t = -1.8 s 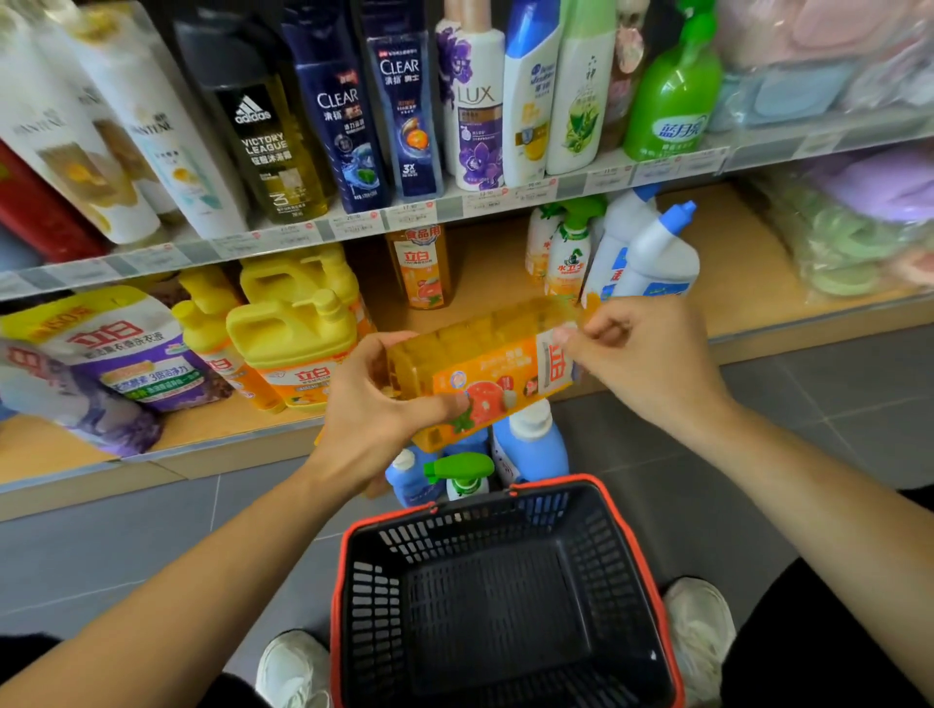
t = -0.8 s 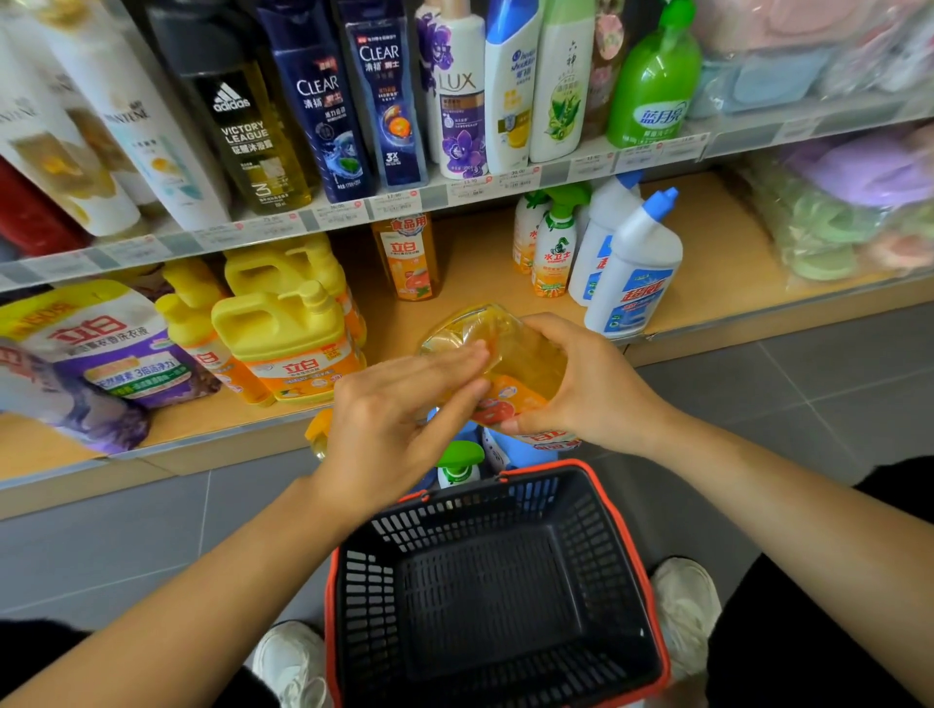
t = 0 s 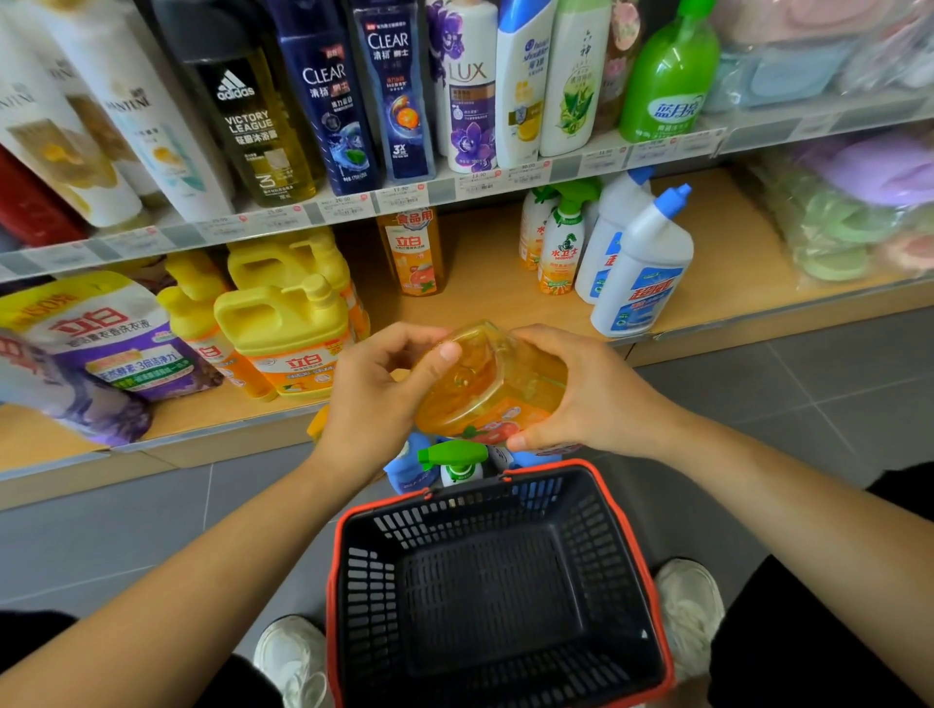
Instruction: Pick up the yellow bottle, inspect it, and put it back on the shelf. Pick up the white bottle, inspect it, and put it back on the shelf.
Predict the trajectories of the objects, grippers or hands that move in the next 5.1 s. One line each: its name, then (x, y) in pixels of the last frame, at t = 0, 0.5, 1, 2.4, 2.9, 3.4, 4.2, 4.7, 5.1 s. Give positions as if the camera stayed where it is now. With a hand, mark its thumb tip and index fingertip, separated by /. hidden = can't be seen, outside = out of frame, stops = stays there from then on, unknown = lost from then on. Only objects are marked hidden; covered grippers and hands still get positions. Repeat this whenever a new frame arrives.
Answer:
orange dish soap pump bottle: (493, 387) (502, 377) (515, 357) (594, 378) (584, 414) (577, 423) stops
white cleaner bottle with blue cap: (644, 272) (644, 272) (644, 272) (644, 272) (653, 263) (628, 268) (456, 407) (437, 437) (434, 430)
left hand: (450, 344)/(455, 341) (456, 346)/(452, 306) (433, 345)/(429, 326) (614, 354)/(596, 355) (582, 412)/(584, 386) (561, 349)/(563, 337) (447, 439)/(436, 380) (426, 463)/(429, 393) (432, 455)/(428, 388)
right hand: (504, 445)/(495, 342) (503, 418)/(500, 325) (511, 365)/(519, 303) (631, 325)/(640, 312) (639, 244)/(680, 198) (608, 233)/(628, 216) (506, 321)/(504, 299) (493, 372)/(483, 330) (491, 357)/(485, 321)

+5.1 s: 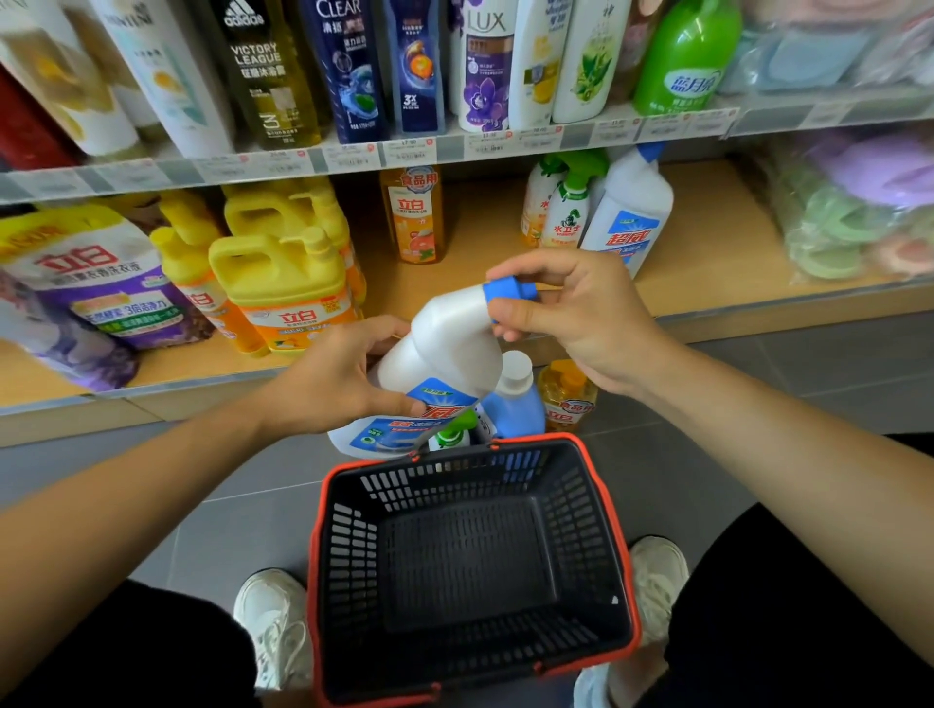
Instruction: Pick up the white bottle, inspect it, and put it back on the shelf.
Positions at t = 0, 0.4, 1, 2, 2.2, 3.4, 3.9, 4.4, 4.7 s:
white cleaner bottle with blue cap: (430, 380) (437, 379) (470, 415) (446, 349) (442, 337) (475, 305) (487, 301) (480, 319) (472, 333)
left hand: (426, 408)/(425, 344) (430, 408)/(437, 346) (462, 429)/(474, 378) (426, 327)/(437, 310) (412, 306)/(422, 296) (472, 340)/(462, 270) (469, 338)/(512, 298) (499, 330)/(470, 308) (471, 297)/(449, 294)
right hand: (492, 312)/(489, 276) (501, 314)/(504, 267) (511, 246)/(531, 293) (478, 406)/(466, 365) (480, 408)/(466, 357) (490, 348)/(502, 255) (485, 344)/(494, 253) (480, 363)/(481, 276) (477, 374)/(470, 289)

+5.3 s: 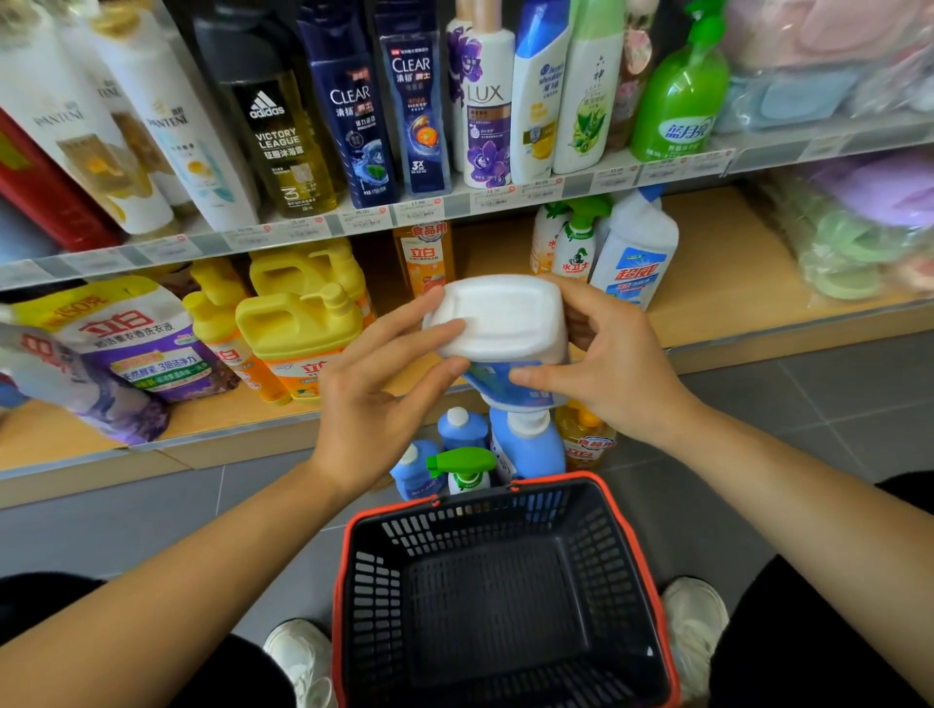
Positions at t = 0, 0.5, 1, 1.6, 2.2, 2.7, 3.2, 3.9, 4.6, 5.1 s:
white cleaner bottle with blue cap: (504, 339) (524, 303) (520, 312) (362, 410) (336, 503) (350, 502) stops
orange dish soap pump bottle: (425, 257) (425, 257) (425, 257) (425, 257) (425, 257) (425, 257) (425, 257) (421, 268) (416, 305) (429, 323)
left hand: (454, 362)/(447, 316) (473, 404)/(467, 372) (425, 359)/(417, 356) (336, 359)/(312, 332) (331, 479)/(327, 459) (353, 410)/(354, 384) (346, 351)/(310, 295) (341, 342)/(307, 294) (341, 345)/(309, 295) (353, 312)/(342, 291)
right hand: (513, 374)/(523, 282) (549, 290)/(568, 246) (577, 302)/(597, 272) (463, 463)/(462, 431) (477, 502)/(446, 457) (456, 481)/(447, 451) (423, 313)/(439, 291) (410, 285)/(442, 259) (405, 315)/(434, 271) (432, 361)/(435, 290)

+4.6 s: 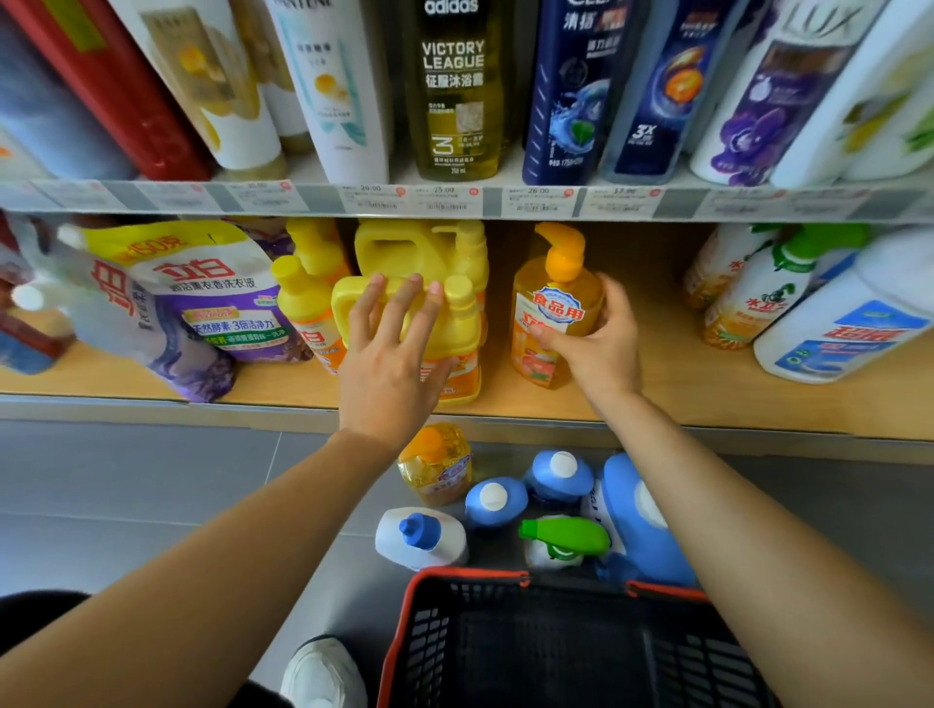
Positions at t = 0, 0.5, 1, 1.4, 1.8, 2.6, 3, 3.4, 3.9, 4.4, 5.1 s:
orange dish soap pump bottle: (553, 321) (595, 370) (735, 638) outside outside outside outside outside (728, 683) (751, 541) (758, 571)
left hand: (448, 353)/(425, 284) (500, 341)/(483, 300) (661, 635)/(692, 585) (814, 671)/(813, 508) (821, 612)/(792, 503) (754, 550)/(750, 437) (677, 499)/(695, 419) (644, 485)/(714, 440) (666, 617)/(657, 523) (673, 673)/(614, 538) (740, 580)/(681, 458)
right hand: (533, 329)/(581, 278) (577, 417)/(603, 319) (704, 682)/(675, 508) outside/(681, 553) outside/(687, 556) outside/(667, 558) outside/(676, 570) (734, 698)/(671, 544) (756, 624)/(725, 503) (856, 487)/(796, 433) (748, 586)/(777, 429)

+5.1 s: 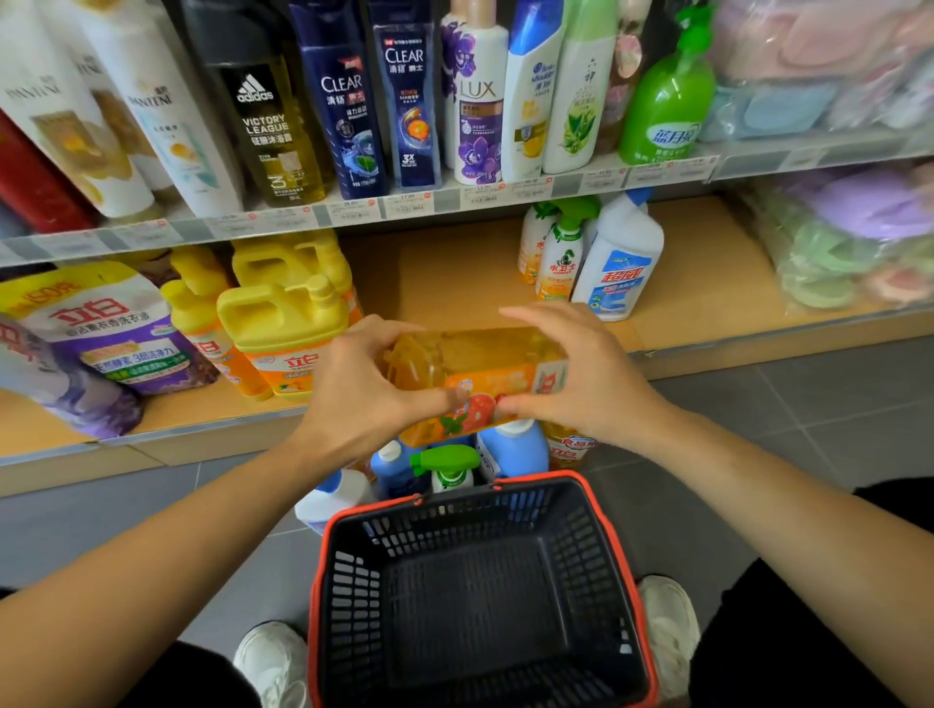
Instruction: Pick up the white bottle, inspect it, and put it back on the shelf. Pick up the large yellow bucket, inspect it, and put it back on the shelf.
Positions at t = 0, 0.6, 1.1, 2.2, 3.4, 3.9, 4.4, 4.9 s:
orange dish soap pump bottle: (476, 380) (512, 396) (495, 384) (527, 371) (453, 301) (448, 302) (432, 260) (432, 260)
large yellow detergent jug: (285, 339) (285, 339) (285, 339) (285, 339) (285, 339) (285, 339) (285, 339) (336, 318)
left hand: (466, 385)/(437, 336) (491, 396)/(502, 336) (475, 377)/(456, 363) (454, 376)/(436, 341) (440, 282)/(426, 285) (381, 291)/(383, 270) (295, 309)/(271, 279) (338, 300)/(317, 278)
right hand: (496, 405)/(500, 315) (494, 435)/(494, 339) (496, 430)/(506, 333) (524, 369)/(540, 320) (472, 337)/(491, 302) (441, 322)/(476, 272) (431, 328)/(445, 294) (412, 369)/(417, 311)

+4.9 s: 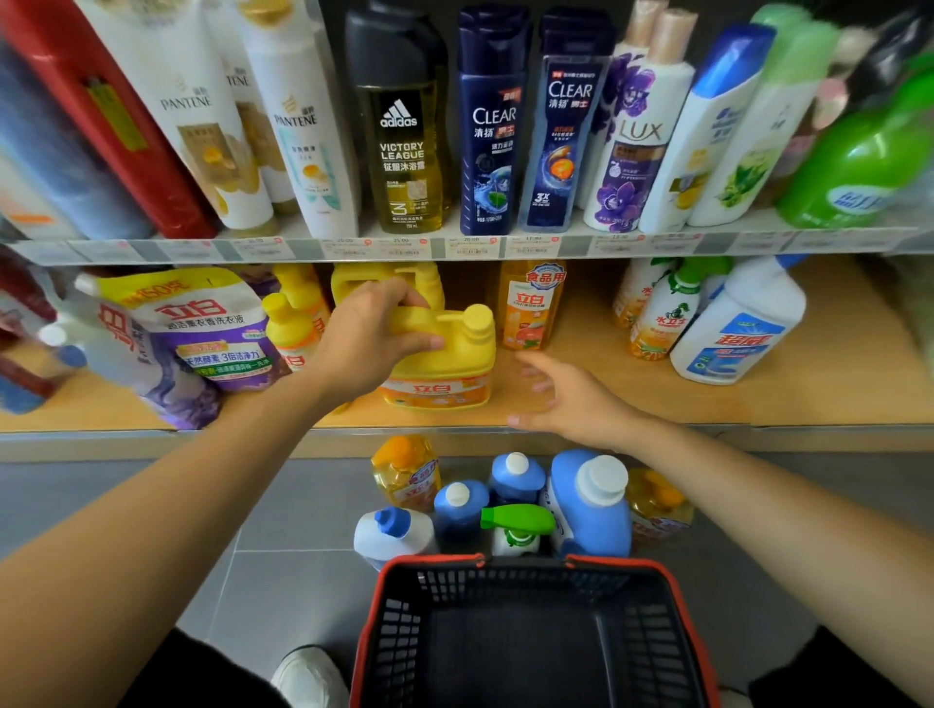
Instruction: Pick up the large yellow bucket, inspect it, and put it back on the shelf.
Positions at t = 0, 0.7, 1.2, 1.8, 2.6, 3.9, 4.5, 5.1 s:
large yellow detergent jug: (433, 358) (573, 497) (608, 509) (626, 526) (640, 511) (622, 466) (617, 439) (603, 438)
left hand: (441, 341)/(421, 313) (571, 454)/(572, 435) (599, 462)/(585, 444) (601, 468)/(613, 429) (590, 423)/(601, 351) (563, 452)/(554, 422) (552, 466)/(572, 413) (576, 503)/(560, 365)
right hand: (505, 423)/(513, 355) (582, 541)/(579, 413) (610, 553)/(605, 431) (623, 544)/(606, 432) (630, 520)/(618, 421) (675, 460)/(657, 403) (703, 425)/(702, 355) (704, 431)/(637, 426)

